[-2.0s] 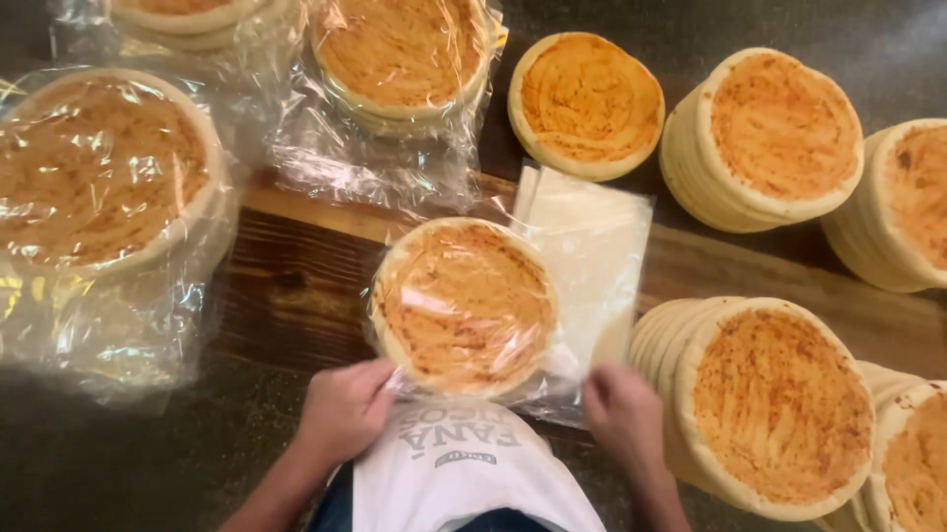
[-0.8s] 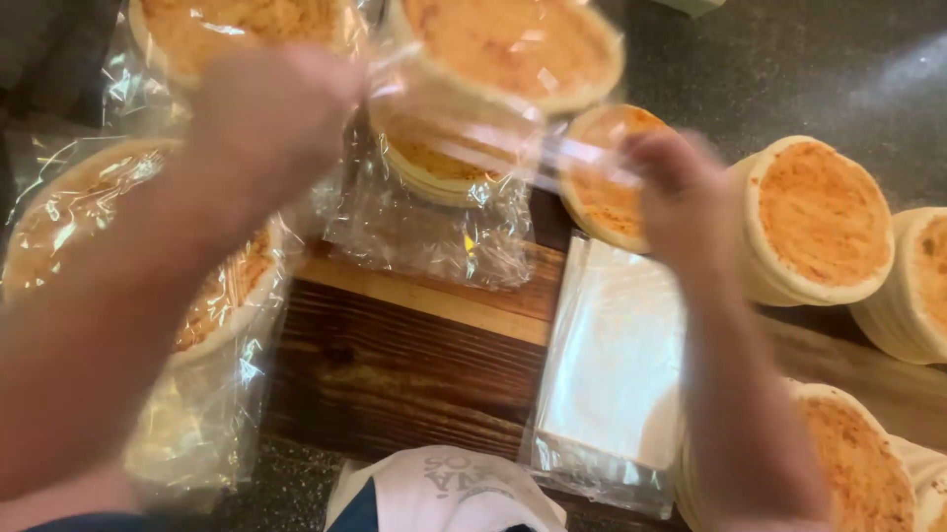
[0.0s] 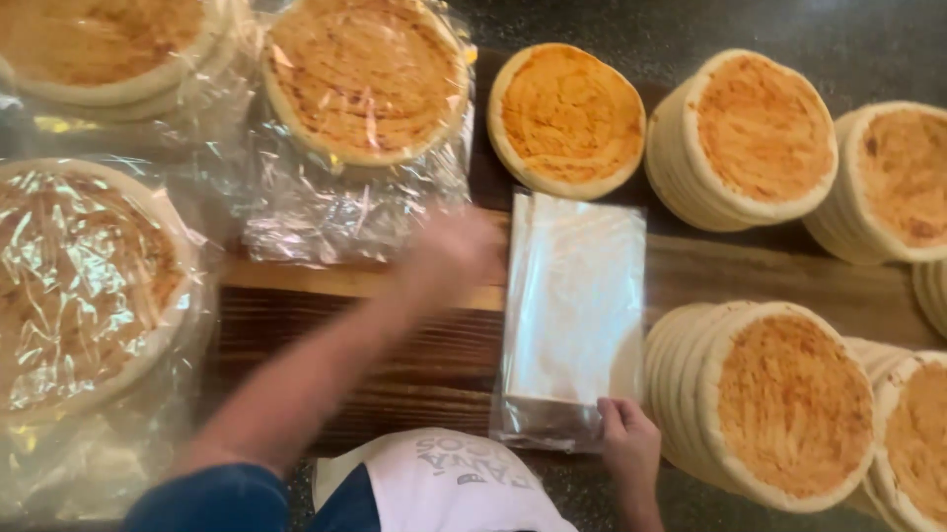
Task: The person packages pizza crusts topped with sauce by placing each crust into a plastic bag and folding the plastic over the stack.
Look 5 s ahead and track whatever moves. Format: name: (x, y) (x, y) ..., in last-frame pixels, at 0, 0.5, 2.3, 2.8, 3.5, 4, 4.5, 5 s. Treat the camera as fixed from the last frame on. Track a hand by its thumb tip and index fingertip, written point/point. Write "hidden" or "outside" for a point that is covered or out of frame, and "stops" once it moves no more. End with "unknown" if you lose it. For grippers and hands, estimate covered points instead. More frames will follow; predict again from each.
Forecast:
clear plastic bag: (574, 318) (570, 321) (829, 529) (532, 397) (476, 355) (464, 343) (417, 372) (433, 392)
left hand: (474, 258)/(475, 252) (555, 436)/(556, 421) (626, 461)/(649, 451) (507, 371)/(514, 376) (517, 379)/(519, 352) (471, 335)/(472, 292) (553, 416)/(545, 383) (518, 327)/(523, 331)
right hand: (603, 403)/(597, 414) (573, 489)/(577, 496) (723, 510)/outside (691, 369)/(685, 401) (608, 368)/(605, 365) (606, 367)/(604, 368) (534, 375)/(540, 390) (544, 415)/(569, 387)

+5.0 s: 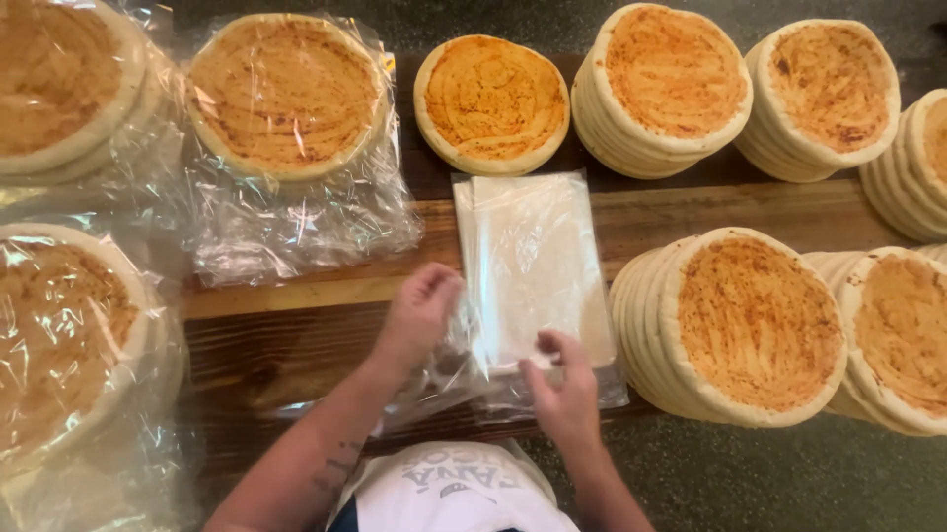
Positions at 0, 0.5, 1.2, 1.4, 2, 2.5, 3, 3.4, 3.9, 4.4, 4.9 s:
sauced pizza crust: (491, 105) (491, 105) (491, 105) (491, 105) (550, 73) (487, 428) (420, 387) (426, 378) (417, 355) (384, 475) outside
clear plastic bag: (407, 377) (420, 318) (349, 319) (358, 320) (368, 303) (370, 314) (379, 277) (396, 278) (425, 366) (370, 445) (213, 2)
left hand: (457, 288)/(463, 291) (355, 289)/(352, 260) (377, 341)/(379, 338) (384, 336)/(386, 330) (390, 333)/(393, 328) (398, 305)/(410, 317) (396, 323)/(392, 323) (320, 351)/(307, 348) (315, 433)/(327, 416) (211, 407)/(182, 440) (3, 49)/(22, 65)
right hand: (509, 371)/(528, 340) (523, 341)/(532, 340) (483, 315)/(486, 293) (529, 157)/(558, 161) (583, 110)/(600, 102) (558, 417)/(564, 389) (452, 330)/(479, 290) (500, 323)/(508, 321) (551, 403)/(537, 395) (587, 344)/(631, 363) (462, 72)/(463, 64)

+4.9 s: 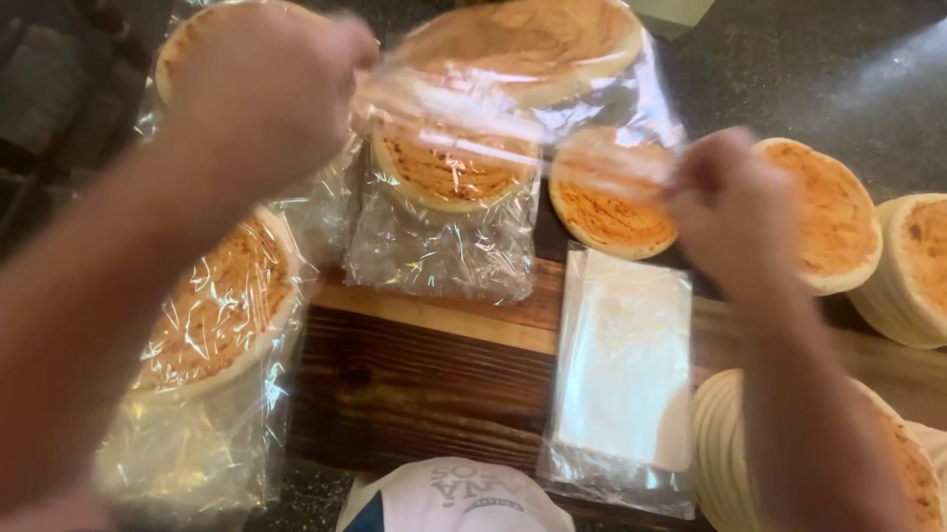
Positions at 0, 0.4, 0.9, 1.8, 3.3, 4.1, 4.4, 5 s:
sauced pizza crust: (511, 52) (467, 130) (455, 127) (442, 129) stops
clear plastic bag: (518, 89) (459, 169) (450, 170) (436, 170) stops
clear plastic bag: hidden hidden (626, 364) (629, 369) (548, 441) (557, 412) (547, 461) (492, 313)
left hand: (357, 84)/(357, 95) (460, 229)/(464, 202) (474, 208)/(442, 185) (623, 446)/(619, 448) (612, 356)/(604, 341) (564, 338)/(570, 342) (603, 414)/(594, 405) (381, 362)/(388, 365)
right hand: (677, 185)/(684, 181) (521, 346)/(526, 300) (621, 460)/(623, 451) (622, 442)/(639, 420) (673, 437)/(670, 440) (640, 430)/(638, 444) (632, 430)/(632, 447) (616, 415)/(613, 414)

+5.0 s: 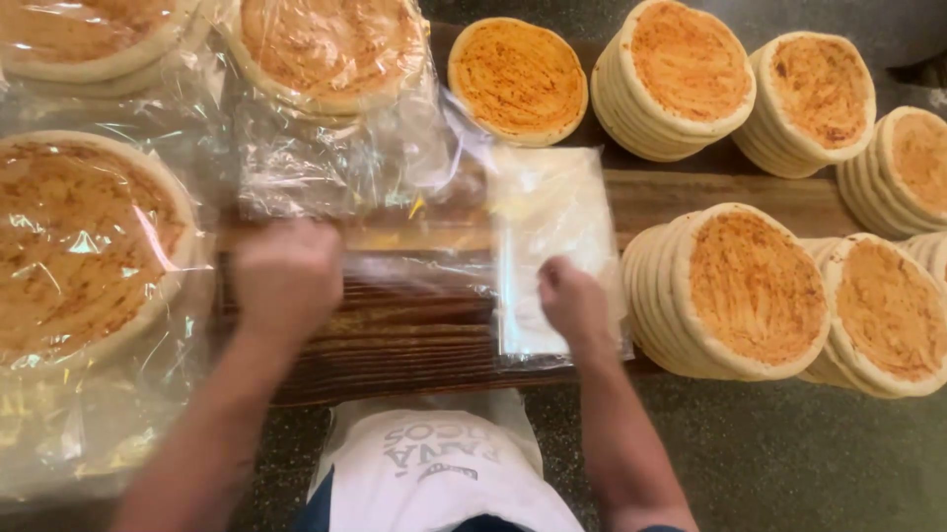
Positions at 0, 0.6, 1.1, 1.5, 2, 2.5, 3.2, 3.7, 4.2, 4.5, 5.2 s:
sauced pizza crust: (518, 81) (521, 77) (504, 82) (672, 120) (491, 344) (454, 327) (488, 252) outside (311, 30) (313, 23) (313, 40)
clear plastic bag: (422, 214) (423, 276) (419, 295) (417, 269) (424, 251) (433, 242) (527, 275) outside (321, 71) (330, 67) (322, 90)
stack of clear plastic bags: (555, 254) (555, 254) (555, 254) (555, 254) (555, 254) (555, 254) (555, 254) (555, 254) (555, 254) (555, 254) (536, 234)
left hand: (311, 267)/(321, 271) (413, 316)/(420, 308) (413, 325)/(403, 296) (438, 286)/(441, 282) (442, 277)/(443, 281) (359, 287)/(356, 281) (322, 277)/(293, 350) outside (308, 141)/(304, 91) (318, 120)/(330, 79) (539, 318)/(551, 282)
right hand: (557, 278)/(554, 276) (553, 96)/(570, 77) (546, 71)/(564, 66) (719, 151)/(730, 131) (559, 358)/(570, 332) (533, 286)/(537, 285) (755, 264)/(735, 240) unknown

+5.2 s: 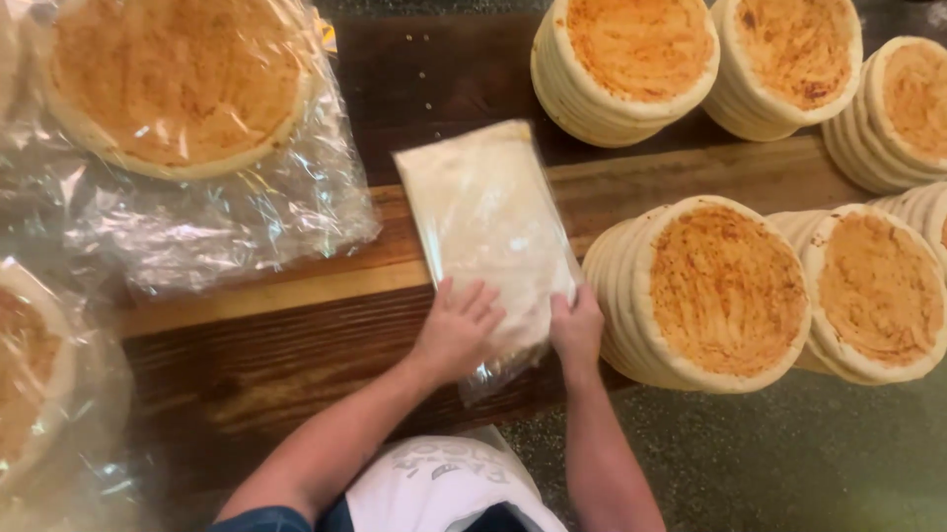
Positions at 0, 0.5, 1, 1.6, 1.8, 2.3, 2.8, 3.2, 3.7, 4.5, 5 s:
sauced pizza crust: (725, 293) (725, 293) (725, 293) (725, 293) (725, 293) (725, 293) (725, 293) (725, 293) (725, 293) (721, 289) (491, 359)
clear plastic bag: (488, 251) (488, 248) (494, 251) (549, 408) (669, 351) (482, 305) (475, 220) (481, 255) (470, 220) (469, 201) (456, 193)
left hand: (494, 352)/(501, 314) (501, 356)/(491, 323) (472, 347)/(453, 295) (490, 342)/(497, 323) (489, 366)/(520, 359) (405, 269)/(414, 239) (528, 312)/(519, 281) (461, 240)/(462, 235) (381, 266)/(384, 262) (473, 245)/(467, 240) (453, 251)/(456, 252)
right hand: (557, 297)/(571, 290) (492, 316)/(532, 283) (511, 306)/(525, 295) (508, 520)/(519, 486) (606, 313)/(699, 320) (582, 273)/(581, 273) (522, 293)/(531, 305) (529, 325)/(537, 345) (563, 278)/(560, 271) (738, 245)/(766, 211) (551, 318)/(563, 298)

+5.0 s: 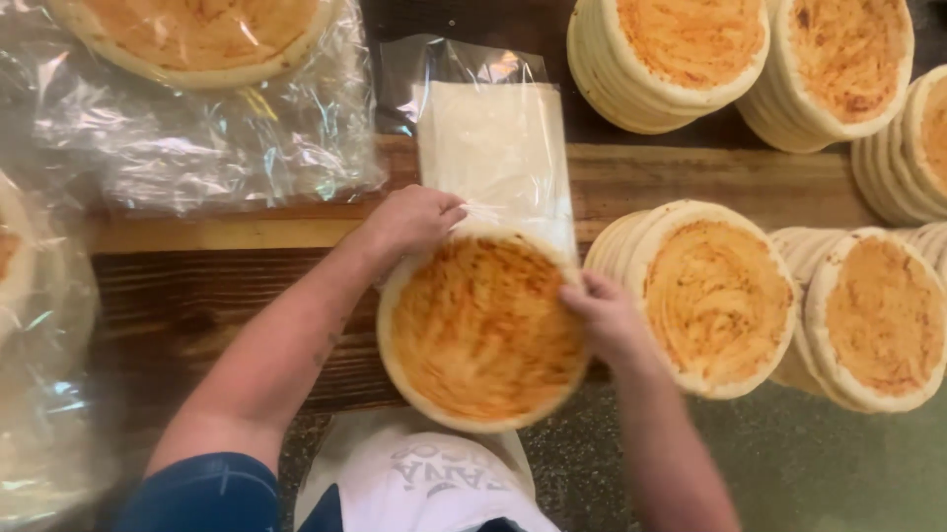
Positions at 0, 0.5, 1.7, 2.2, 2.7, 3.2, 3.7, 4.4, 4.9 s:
sauced pizza crust: (484, 328) (447, 323) (194, 319) (238, 283) (249, 285) stops
clear plastic bag: (473, 148) (469, 154) (200, 388) (235, 324) (249, 317) stops
clear plastic bag: hidden hidden hidden (486, 208) (498, 208) (501, 191) (502, 201) stops
left hand: (461, 209)/(464, 212) (354, 252)/(356, 238) outside (327, 376)/(311, 330) (473, 328)/(472, 305) (494, 308)/(482, 309) (475, 305)/(431, 239) (466, 307)/(433, 236) (472, 296)/(458, 252)
right hand: (555, 293)/(569, 275) (543, 275)/(547, 272) (486, 417)/(460, 401) (468, 397)/(467, 376) (499, 349)/(494, 324) (472, 293)/(478, 269) (429, 221)/(441, 230) (427, 260)/(453, 225) (500, 249)/(510, 219)

